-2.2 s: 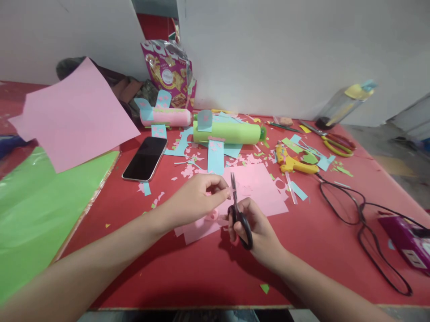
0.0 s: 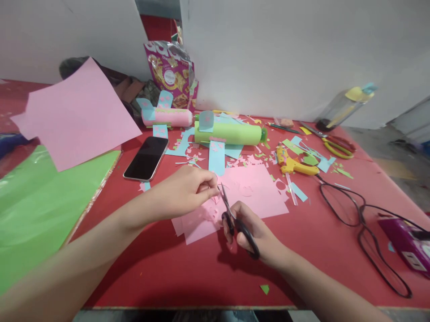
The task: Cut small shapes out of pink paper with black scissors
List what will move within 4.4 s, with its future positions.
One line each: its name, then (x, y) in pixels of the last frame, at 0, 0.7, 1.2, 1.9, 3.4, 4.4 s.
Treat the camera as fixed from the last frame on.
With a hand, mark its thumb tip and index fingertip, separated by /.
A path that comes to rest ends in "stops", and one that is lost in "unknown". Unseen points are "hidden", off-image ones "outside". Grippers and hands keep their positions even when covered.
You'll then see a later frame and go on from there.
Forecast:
black scissors: (232, 218) (232, 218) (231, 217) (231, 214) (244, 208) (252, 202)
small pink paper piece: (219, 190) (219, 190) (219, 189) (221, 188) (229, 214) (230, 211)
left hand: (221, 190)/(211, 198) (220, 190)/(211, 197) (220, 189)/(213, 195) (223, 186)/(215, 194) (227, 210)/(219, 223) (219, 206)/(218, 217)
right hand: (240, 236)/(238, 223) (235, 236)/(237, 225) (236, 233)/(238, 224) (235, 235)/(237, 221) (232, 221)/(245, 213) (235, 214)/(252, 208)

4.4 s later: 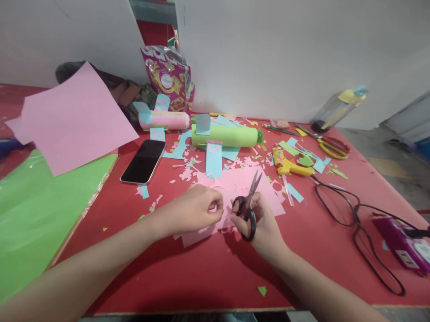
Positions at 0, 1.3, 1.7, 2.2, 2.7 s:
small pink paper piece: (226, 213) (228, 213) (224, 209) (235, 209) (230, 204)
left hand: (216, 209)/(215, 219) (216, 213)/(223, 225) (213, 207)/(214, 217) (234, 210)/(229, 219) (228, 198)/(226, 207)
right hand: (231, 216)/(248, 210) (233, 217)/(248, 211) (232, 221)/(245, 213) (236, 210)/(253, 207) (238, 206)/(254, 203)

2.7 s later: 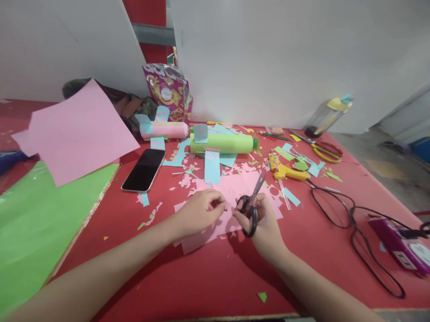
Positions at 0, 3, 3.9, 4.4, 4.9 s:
black scissors: (251, 204) hidden (251, 200) (262, 190) (256, 189)
small pink paper sheet: hidden (224, 195) (222, 198) (231, 192) (211, 174)
left hand: (225, 202)/(224, 212) (194, 229)/(199, 200) (223, 195)/(214, 177) (217, 187)/(215, 172) (215, 181)/(212, 174)

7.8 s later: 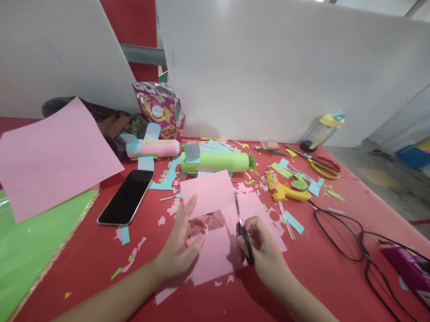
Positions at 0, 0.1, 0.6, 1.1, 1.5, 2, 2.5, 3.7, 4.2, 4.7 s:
black scissors: (241, 229) (241, 229) (233, 236) (236, 235) (236, 234) (235, 234) (232, 236) (231, 238) stops
small pink paper sheet: (208, 193) (206, 194) (197, 202) (201, 203) (201, 203) (201, 199) (204, 190) (207, 195) (214, 194) (216, 195)
left hand: (201, 232)/(193, 195) (203, 240)/(202, 202) (207, 251)/(216, 214) (206, 264)/(220, 219) (207, 261)/(220, 218) (204, 246)/(212, 213) (201, 234)/(202, 200) (205, 249)/(219, 223) (203, 236)/(213, 217) (206, 241)/(216, 214)
right hand: (237, 237)/(249, 235) (235, 237)/(247, 236) (230, 241)/(241, 242) (237, 243)/(239, 241) (233, 239)/(240, 242) (229, 241)/(241, 243) (228, 244)/(240, 244) (224, 248)/(238, 247) stops

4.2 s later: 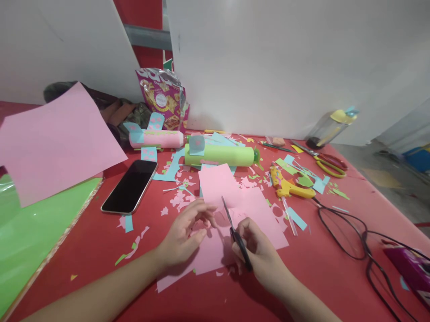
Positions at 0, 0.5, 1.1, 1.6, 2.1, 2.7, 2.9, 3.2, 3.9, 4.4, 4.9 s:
small pink paper sheet: (219, 187) (221, 188) (223, 193) (224, 194) (232, 198) (234, 195) (236, 197) (235, 197) (238, 208) (236, 206) (240, 212)
left hand: (206, 228)/(218, 210) (209, 233)/(221, 207) (214, 247)/(229, 220) (207, 231)/(218, 223) (201, 221)/(213, 210) (209, 238)/(222, 221) (209, 241)/(222, 224) (209, 237)/(221, 224) (209, 226)/(219, 209) (211, 238)/(224, 215) (210, 242)/(224, 223)
right hand: (229, 241)/(241, 240) (227, 241)/(239, 241) (228, 244)/(238, 241) (225, 244)/(239, 241) (225, 248)/(240, 243) (224, 247)/(237, 242) (226, 249)/(237, 242) (227, 246)/(239, 243) (225, 243)/(245, 248) (230, 240)/(243, 246) (228, 241)/(244, 246)

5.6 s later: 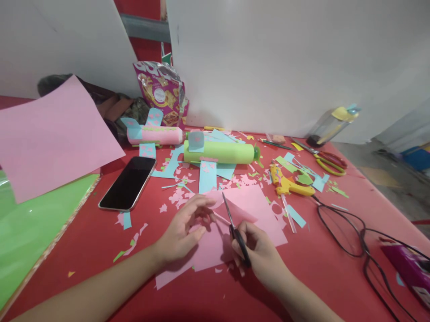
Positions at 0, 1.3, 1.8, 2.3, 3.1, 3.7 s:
black scissors: (234, 229) (251, 224) (244, 230) (236, 233) (230, 234) (224, 236)
round pink paper cutout: hidden (232, 238) (229, 240) (212, 204) (225, 197) (216, 201)
left hand: (205, 225)/(217, 204) (217, 256)/(233, 250) (225, 237)/(225, 237) (210, 201)/(205, 204) (223, 196)/(215, 206) (214, 199)/(207, 209)
right hand: (227, 238)/(246, 242) (234, 234)/(252, 228) (228, 243)/(245, 235) (230, 244)/(238, 238) (238, 256)/(229, 236) (235, 257)/(226, 240)

